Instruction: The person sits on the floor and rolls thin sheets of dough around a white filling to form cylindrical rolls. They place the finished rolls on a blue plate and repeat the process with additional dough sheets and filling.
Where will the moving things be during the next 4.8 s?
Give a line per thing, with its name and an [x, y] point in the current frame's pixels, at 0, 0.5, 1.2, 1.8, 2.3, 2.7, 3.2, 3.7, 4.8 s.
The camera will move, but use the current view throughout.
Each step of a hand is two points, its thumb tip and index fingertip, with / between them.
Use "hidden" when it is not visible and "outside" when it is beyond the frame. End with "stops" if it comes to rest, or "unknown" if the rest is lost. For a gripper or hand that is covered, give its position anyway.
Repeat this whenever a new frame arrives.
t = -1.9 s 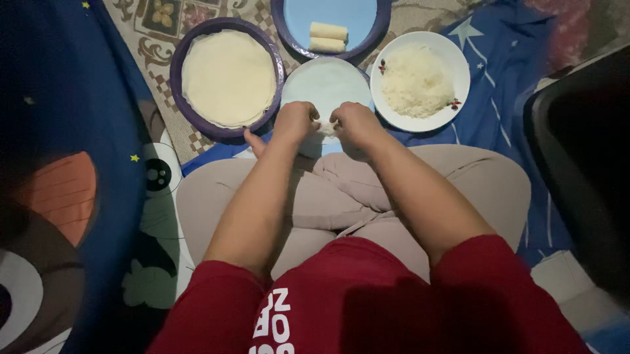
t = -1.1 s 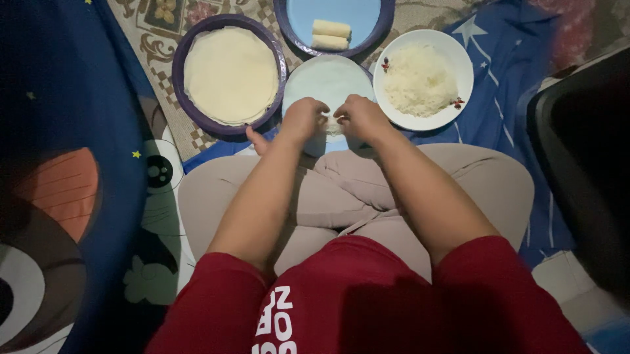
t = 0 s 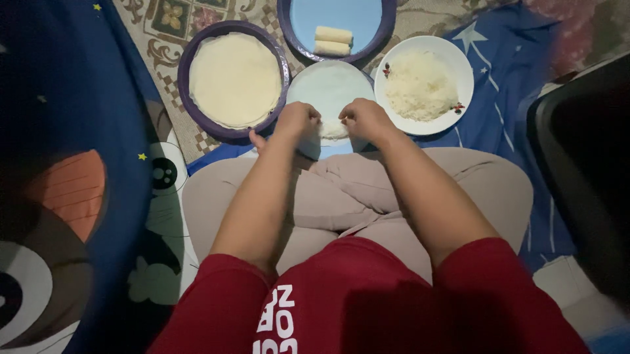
left hand: [316, 118]/[319, 119] [296, 120]/[290, 119] [325, 111]/[321, 115] [328, 121]/[331, 117] [329, 120]/[331, 112] [325, 127]/[340, 115] [328, 137]/[338, 120] [330, 145]/[337, 124] [329, 120]/[332, 115]
right hand: [343, 122]/[342, 118] [342, 135]/[334, 126] [368, 115]/[374, 114] [363, 114]/[367, 117] [344, 118]/[339, 119] [349, 126]/[338, 117] [352, 146]/[350, 146] [349, 126]/[348, 124] [342, 113]/[342, 114]

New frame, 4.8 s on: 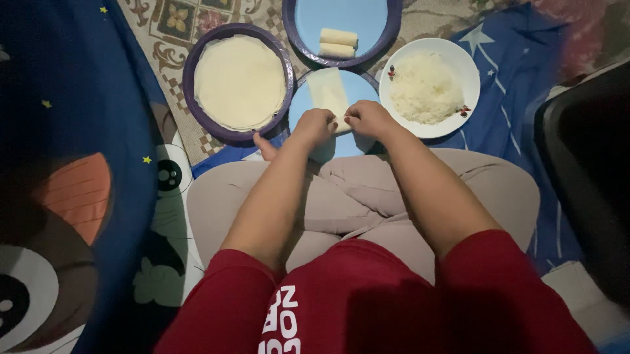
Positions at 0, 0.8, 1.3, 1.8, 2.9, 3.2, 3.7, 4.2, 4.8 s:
thin dough wrapper with filling: [330, 100] [330, 101] [330, 101] [334, 108] [331, 106] [330, 106] [332, 111] [334, 115] [336, 119]
right hand: [345, 118]/[345, 119] [346, 119]/[345, 119] [347, 132]/[347, 123] [348, 136]/[349, 132] [347, 119]/[348, 112] [345, 120]/[347, 117] [347, 128]/[349, 125] [343, 119]/[345, 112] [345, 124]/[345, 120]

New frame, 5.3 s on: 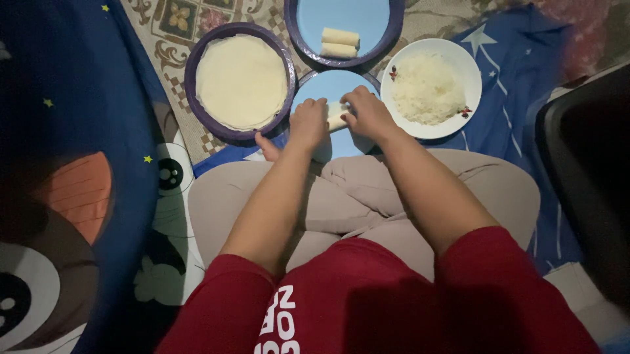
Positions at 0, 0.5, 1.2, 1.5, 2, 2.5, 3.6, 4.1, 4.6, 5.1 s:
thin dough wrapper with filling: [336, 119] [336, 121] [335, 121] [332, 121] [336, 121] [346, 27] [330, 20] [330, 17] [328, 12] [341, 17]
left hand: [325, 125]/[325, 106] [327, 123]/[324, 112] [323, 126]/[324, 118] [324, 126]/[325, 116] [334, 127]/[329, 122] [325, 85]/[319, 68] [342, 106]/[343, 92] [343, 109]/[346, 96] [340, 104]/[341, 89] [291, 80]/[286, 75]
right hand: [344, 116]/[342, 102] [342, 116]/[337, 106] [345, 111]/[346, 116] [338, 129]/[337, 117] [341, 125]/[337, 116] [354, 28]/[353, 25] [337, 22]/[332, 19] [344, 28]/[332, 17] [333, 18]/[328, 7] [352, 172]/[343, 160]

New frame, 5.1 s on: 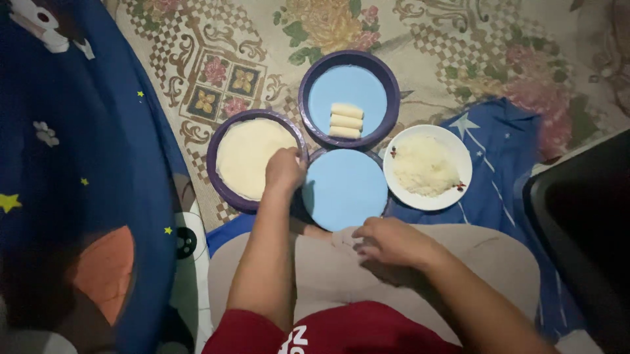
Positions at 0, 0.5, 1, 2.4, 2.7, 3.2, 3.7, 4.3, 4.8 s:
thin round dough sheet: [254, 157] [254, 152] [255, 152] [338, 178] [340, 180] [340, 182] [342, 180] [344, 177] [345, 175]
left hand: [305, 161]/[300, 156] [278, 169]/[279, 167] [278, 169]/[276, 169] [317, 191]/[308, 179] [319, 191]/[299, 181] [340, 209]/[327, 195] [352, 224]/[342, 201] [348, 219]/[336, 191] [351, 220]/[337, 192]
right hand: [363, 250]/[354, 237] [355, 214]/[351, 208] [354, 212]/[350, 206] [365, 185]/[377, 163] [374, 187]/[376, 169] [371, 187]/[373, 172] [360, 198]/[355, 187] [359, 205]/[354, 183] [359, 211]/[353, 188]

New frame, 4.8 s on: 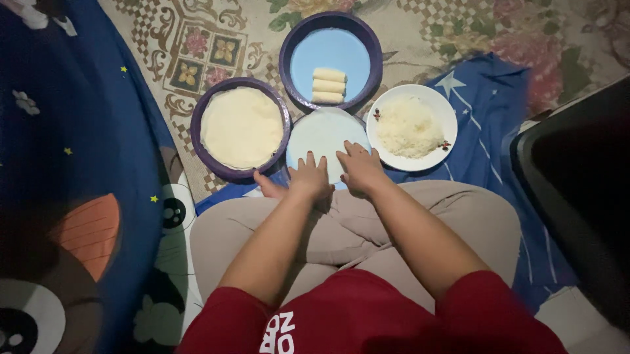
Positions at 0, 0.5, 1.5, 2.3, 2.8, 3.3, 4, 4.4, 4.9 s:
pinch of white filling: hidden hidden hidden hidden hidden hidden [413, 133] [418, 128] [430, 99]
left hand: [336, 185]/[322, 159] [330, 180]/[325, 154] [332, 120]/[327, 106] [327, 111]/[329, 103] [322, 123]/[330, 121] [329, 197]/[323, 166] [333, 186]/[323, 160] [332, 181]/[321, 159] [333, 168]/[327, 161]
right hand: [343, 176]/[337, 154] [343, 175]/[341, 151] [343, 170]/[338, 150] [343, 169]/[338, 149] [342, 169]/[338, 149] [335, 147]/[339, 133] [405, 137]/[410, 124] [421, 118]/[422, 116] [430, 96]/[436, 93]

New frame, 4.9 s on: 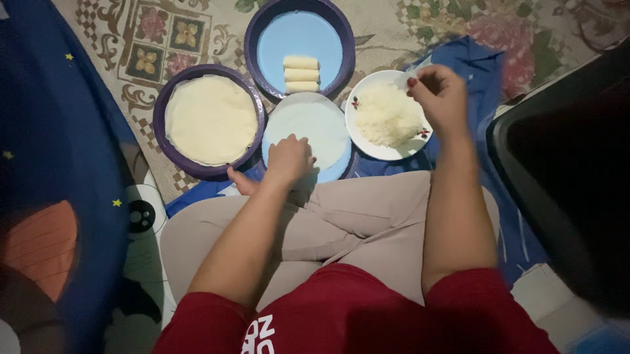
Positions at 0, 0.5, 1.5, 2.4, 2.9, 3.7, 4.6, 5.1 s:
pinch of white filling: [408, 83] [330, 133] [316, 158] stops
left hand: [312, 158]/[304, 151] [308, 150]/[316, 127] [295, 154]/[301, 150] [287, 151]/[292, 150] [295, 153]/[298, 147] [301, 162]/[300, 153] [299, 159]/[300, 152] [303, 160]/[305, 152]
right hand: [409, 80]/[415, 76] [334, 136]/[333, 129] [335, 156]/[334, 153] [325, 158]/[320, 148] [329, 156]/[319, 147] [327, 156]/[321, 151] [330, 154]/[325, 149] [328, 159]/[323, 152]

